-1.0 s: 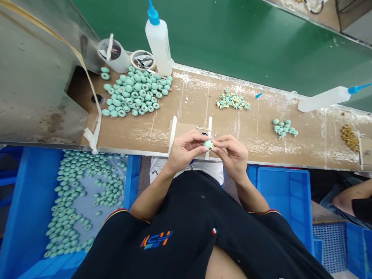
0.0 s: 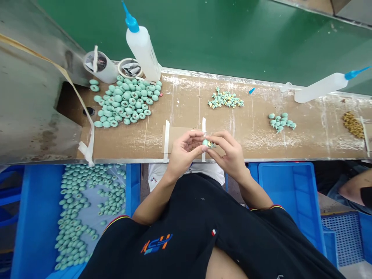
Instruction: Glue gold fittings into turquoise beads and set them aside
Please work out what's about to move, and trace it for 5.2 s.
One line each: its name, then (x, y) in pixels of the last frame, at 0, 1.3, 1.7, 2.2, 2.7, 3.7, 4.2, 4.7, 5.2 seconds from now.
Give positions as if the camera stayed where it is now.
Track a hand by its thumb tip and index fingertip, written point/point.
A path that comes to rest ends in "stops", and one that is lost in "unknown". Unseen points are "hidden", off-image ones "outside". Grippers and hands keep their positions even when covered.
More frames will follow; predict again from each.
turquoise bead: (206, 143) (270, 126) stops
turquoise bead: hidden (133, 115) (146, 126) (162, 131) (165, 134) (175, 134) (176, 134) (185, 137) (186, 141)
small gold and turquoise fitting: hidden hidden (233, 107) (235, 116) (231, 123) (203, 139) (203, 137) (194, 135) (194, 141)
left hand: (211, 148)/(206, 136) (141, 118)/(136, 112) (146, 124)/(143, 124) (163, 132)/(161, 129) (166, 134)/(165, 131) (179, 136)/(176, 133) (180, 136)/(177, 133) (189, 140)/(188, 134) (193, 145)/(191, 138)
right hand: (206, 148)/(202, 141) (243, 118)/(243, 113) (232, 109)/(231, 106) (235, 118)/(233, 116) (231, 125)/(229, 124) (202, 142)/(200, 143) (202, 138)/(201, 139) (191, 138)/(191, 137) (190, 143)/(191, 143)

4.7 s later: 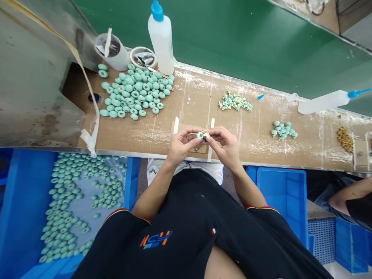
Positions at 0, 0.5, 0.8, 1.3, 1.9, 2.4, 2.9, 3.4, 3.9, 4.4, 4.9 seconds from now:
turquoise bead: (200, 136) (202, 140) (205, 142) (214, 150) (215, 148) (267, 128) (270, 127) stops
small gold and turquoise fitting: (206, 135) (205, 140) (208, 142) (214, 150) (214, 151) hidden hidden hidden hidden (266, 127) (266, 127)
turquoise bead: hidden hidden hidden hidden hidden (156, 110) (155, 111) (163, 119) (169, 122) (175, 128) (175, 131)
small gold and turquoise fitting: hidden hidden hidden hidden hidden hidden hidden (249, 117) (249, 119) (224, 133) (210, 139)
left hand: (203, 139)/(200, 133) (208, 145)/(205, 137) (209, 147)/(206, 137) (221, 158)/(216, 151) (218, 155)/(209, 143) (160, 117)/(159, 108) (156, 114)/(155, 107) (167, 122)/(163, 115) (174, 124)/(170, 118) (178, 131)/(177, 124) (178, 133)/(178, 127)
right hand: (205, 137)/(204, 136) (203, 142)/(203, 143) (207, 145)/(205, 142) (213, 151)/(214, 157) (209, 154)/(204, 147) (262, 129)/(264, 127) (250, 114)/(250, 109) (248, 117)/(248, 119) (248, 120)/(248, 119) (223, 134)/(224, 134) (210, 141)/(208, 142)

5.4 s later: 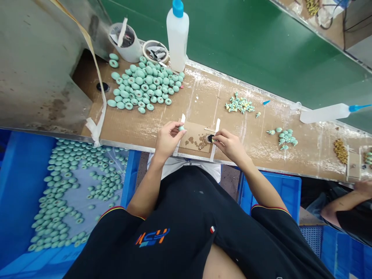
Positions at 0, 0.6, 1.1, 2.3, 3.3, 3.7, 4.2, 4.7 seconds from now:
turquoise bead: (181, 129) (194, 132) (208, 136) (220, 144) (226, 140) (235, 141) (237, 141) (244, 132)
small gold and turquoise fitting: (212, 139) (216, 135) (215, 136) (224, 145) (231, 142) (239, 143) (240, 144) (246, 134)
left hand: (185, 131)/(185, 126) (199, 136)/(197, 129) (211, 140)/(210, 132) (224, 152)/(218, 147) (227, 150)/(217, 138) (235, 147)/(221, 137) (220, 128)/(209, 129) (190, 118)/(189, 118)
right hand: (213, 141)/(211, 142) (215, 136)/(214, 136) (212, 138)/(209, 136) (214, 146)/(215, 149) (217, 146)/(216, 142) (219, 146)/(220, 142) (224, 144)/(224, 144) (237, 135)/(237, 133)

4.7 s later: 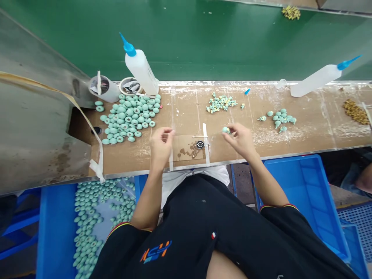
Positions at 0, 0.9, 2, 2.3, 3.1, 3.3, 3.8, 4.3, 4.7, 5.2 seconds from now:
turquoise bead: (225, 130) (266, 125) stops
small gold and turquoise fitting: (228, 132) (267, 129) stops
turquoise bead: hidden (157, 132) (170, 141) (172, 142) (175, 143) (179, 145) (192, 147) (192, 148) (194, 150) (192, 146)
small gold and turquoise fitting: hidden hidden (230, 125) (212, 142) (204, 143) (203, 142) (196, 145) (195, 149) (197, 150) (197, 147)
left hand: (173, 133)/(173, 133) (160, 133)/(158, 128) (175, 142)/(169, 139) (178, 143)/(172, 139) (179, 146)/(175, 140) (183, 147)/(179, 142) (196, 151)/(194, 142) (196, 152)/(195, 143) (198, 154)/(197, 145) (197, 152)/(196, 142)
right hand: (223, 134)/(224, 132) (229, 113)/(227, 108) (230, 125)/(229, 126) (211, 143)/(211, 142) (204, 144)/(202, 145) (203, 143)/(202, 144) (194, 148)/(196, 146) (192, 150)/(194, 150) (195, 151)/(197, 153) (194, 150)/(197, 149)

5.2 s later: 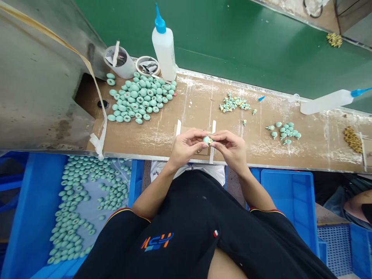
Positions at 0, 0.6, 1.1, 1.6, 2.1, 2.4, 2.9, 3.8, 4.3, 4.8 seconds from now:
turquoise bead: (206, 139) (207, 146) (208, 145) (271, 134) hidden hidden hidden hidden hidden hidden
small gold and turquoise fitting: (210, 141) (211, 147) (213, 147) (273, 138) hidden hidden hidden hidden hidden hidden
turquoise bead: hidden hidden hidden hidden (142, 120) (148, 127) (171, 132) (181, 137) (179, 136) (185, 137)
small gold and turquoise fitting: (244, 122) (244, 122) (244, 122) (244, 122) (245, 122) (247, 125) (245, 125) (210, 142) (208, 142) (210, 137)
left hand: (211, 146)/(209, 136) (215, 154)/(208, 147) (211, 145)/(207, 139) (143, 122)/(134, 117) (143, 123)/(138, 120) (151, 127)/(144, 125) (176, 135)/(175, 127) (186, 137)/(184, 131) (184, 138)/(179, 128) (190, 139)/(187, 133)
right hand: (208, 143)/(209, 143) (206, 148)/(210, 153) (206, 148)/(205, 144) (268, 135)/(270, 132) (243, 124)/(244, 122) (245, 127)/(244, 127) (244, 127)/(245, 128) (212, 143)/(209, 144) (211, 143)/(208, 145) (213, 138)/(211, 139)

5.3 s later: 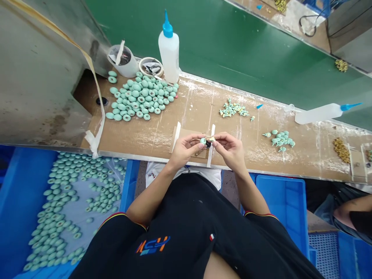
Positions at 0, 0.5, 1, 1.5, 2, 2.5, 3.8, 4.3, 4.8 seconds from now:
turquoise bead: (203, 141) (208, 143) (209, 145) (211, 156) (213, 149) (260, 137) (271, 142) stops
small gold and turquoise fitting: (212, 139) (211, 143) (211, 146) (211, 156) (212, 151) (259, 140) hidden hidden hidden
turquoise bead: hidden hidden hidden hidden hidden hidden (165, 130) (174, 128) (177, 132)
small gold and turquoise fitting: (252, 118) (252, 118) (252, 118) (252, 118) (252, 118) (252, 118) (253, 118) (254, 124) (219, 141)
left hand: (206, 145)/(206, 138) (211, 146)/(211, 140) (211, 149)/(212, 141) (215, 160)/(212, 158) (215, 154)/(211, 146) unknown
right hand: (211, 142)/(210, 140) (211, 145)/(209, 144) (210, 148)/(209, 148) (209, 156)/(212, 162) (210, 153)/(208, 149) (254, 138)/(255, 137) (251, 118)/(251, 118) (252, 125)/(251, 125) (218, 142)/(217, 141)

